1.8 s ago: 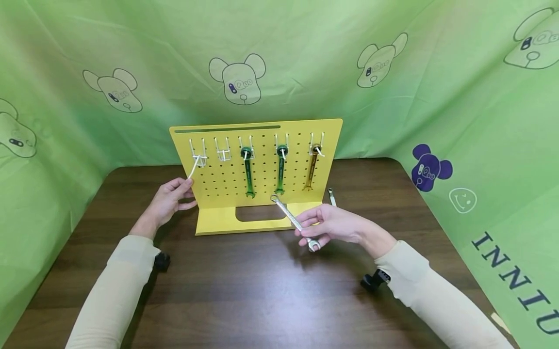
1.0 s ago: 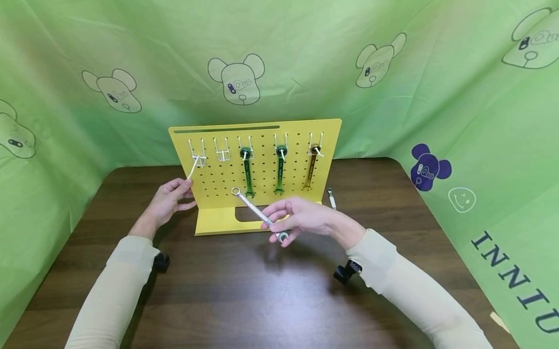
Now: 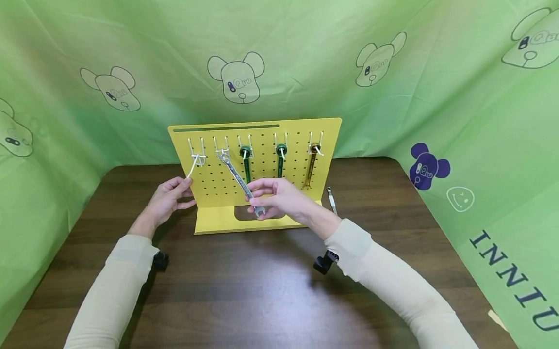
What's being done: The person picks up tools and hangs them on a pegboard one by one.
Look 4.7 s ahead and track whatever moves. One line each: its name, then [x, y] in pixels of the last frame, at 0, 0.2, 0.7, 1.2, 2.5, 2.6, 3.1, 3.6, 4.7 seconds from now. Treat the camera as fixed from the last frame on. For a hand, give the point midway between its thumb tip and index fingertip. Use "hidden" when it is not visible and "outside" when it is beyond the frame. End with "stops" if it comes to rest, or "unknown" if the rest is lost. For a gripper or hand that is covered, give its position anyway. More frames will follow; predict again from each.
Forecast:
larger silver combination wrench: [242, 183] [240, 183] [231, 181] [228, 176] stops
right hand: [263, 197] [260, 198] [249, 201] [243, 196] [290, 203] [303, 200] [345, 196] [347, 202] [352, 205]

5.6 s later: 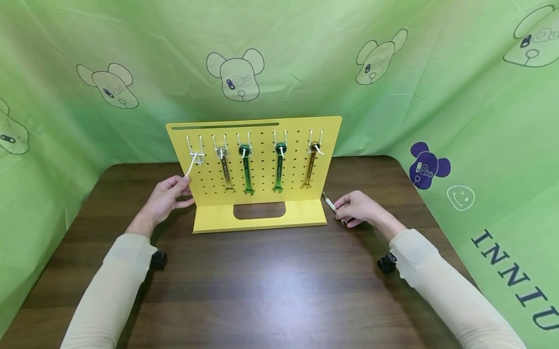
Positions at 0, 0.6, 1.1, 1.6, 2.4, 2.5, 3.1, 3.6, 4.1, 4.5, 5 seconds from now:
small silver wrench with white label: [334, 208] [334, 208] [301, 209] [247, 208] [203, 202] [202, 201] [207, 195] [206, 187] [206, 179] [205, 174] [204, 172]
right hand: [349, 214] [350, 214] [317, 218] [265, 219] [223, 213] [222, 211] [225, 205] [224, 198] [224, 193] [223, 193] [224, 197]

